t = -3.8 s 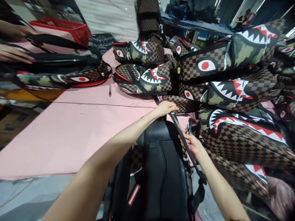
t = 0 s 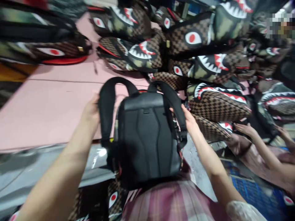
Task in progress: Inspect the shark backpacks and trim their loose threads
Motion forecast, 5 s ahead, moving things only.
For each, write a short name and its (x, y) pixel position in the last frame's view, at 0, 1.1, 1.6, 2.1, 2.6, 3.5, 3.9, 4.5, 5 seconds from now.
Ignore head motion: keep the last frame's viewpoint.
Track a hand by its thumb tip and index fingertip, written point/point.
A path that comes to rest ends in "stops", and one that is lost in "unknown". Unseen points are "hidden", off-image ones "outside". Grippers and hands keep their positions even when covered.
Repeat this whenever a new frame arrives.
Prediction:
checkered camo shark backpack: (147, 135) (153, 142) (153, 142) (157, 139) (159, 139) (160, 138) (160, 138) (162, 141) (160, 139)
small thread snips: hidden hidden (166, 112) (175, 126) (176, 125) hidden hidden hidden hidden
right hand: (182, 108)/(174, 109) (181, 123)/(178, 120) (168, 112)/(168, 114) (171, 125)/(174, 129) (172, 123)/(174, 127) (165, 114)/(166, 113) (164, 113)/(165, 112) (167, 124)/(168, 123) (160, 128)/(162, 128)

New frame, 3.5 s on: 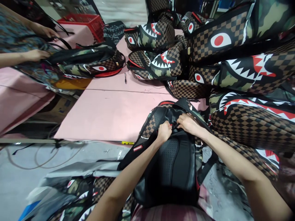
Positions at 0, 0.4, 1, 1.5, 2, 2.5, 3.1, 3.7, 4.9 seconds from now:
checkered camo shark backpack: (171, 153) (169, 154) (172, 158) (169, 155) (169, 155) (168, 155) (166, 160) (166, 160) (172, 155)
left hand: (170, 127)/(171, 127) (170, 127)/(174, 127) (164, 147)/(166, 146) (162, 151)/(166, 148) (160, 150)/(165, 146) (161, 149)/(166, 146) (162, 137)/(163, 139) (158, 138)/(162, 137) (145, 200)/(145, 183)
right hand: (178, 126)/(179, 125) (177, 125)/(178, 124) (179, 139)/(180, 137) (171, 142)/(173, 141) (171, 139)/(173, 139) (169, 134)/(171, 135) (172, 133)/(174, 135) (173, 131)/(174, 131) outside

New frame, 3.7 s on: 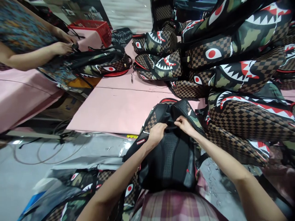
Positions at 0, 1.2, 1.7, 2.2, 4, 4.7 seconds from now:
checkered camo shark backpack: (170, 147) (174, 144) (175, 150) (179, 153) (174, 146) (172, 149)
small thread snips: hidden hidden (173, 175) (209, 206) hidden (216, 165)
left hand: (163, 128)/(166, 128) (150, 183)/(150, 168) (152, 193)/(151, 176) unknown
right hand: (176, 122)/(176, 123) (210, 202)/(210, 201) (174, 179)/(172, 179) (197, 202)/(193, 196) unknown

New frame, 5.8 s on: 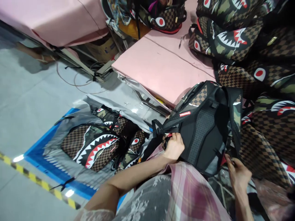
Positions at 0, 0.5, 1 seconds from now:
small thread snips: (225, 158) (215, 153) (206, 149)
left hand: (178, 141)/(179, 136) (189, 140)/(189, 133) (194, 142)/(190, 139)

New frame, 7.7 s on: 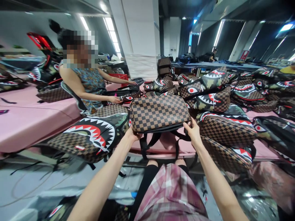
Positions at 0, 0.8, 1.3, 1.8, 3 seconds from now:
checkered camo shark backpack: (159, 115) (155, 150) (153, 149) (159, 151) (160, 148)
left hand: (138, 124)/(137, 126) (131, 161)/(135, 162) (135, 155)/(132, 152) (145, 144)/(143, 139) (172, 129)/(172, 131)

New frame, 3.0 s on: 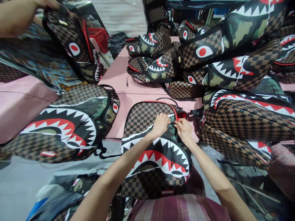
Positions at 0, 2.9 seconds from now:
checkered camo shark backpack: (154, 147) (148, 166)
left hand: (170, 121)/(170, 122) (114, 151)/(119, 152)
right hand: (175, 124)/(173, 122) (182, 170)/(180, 172)

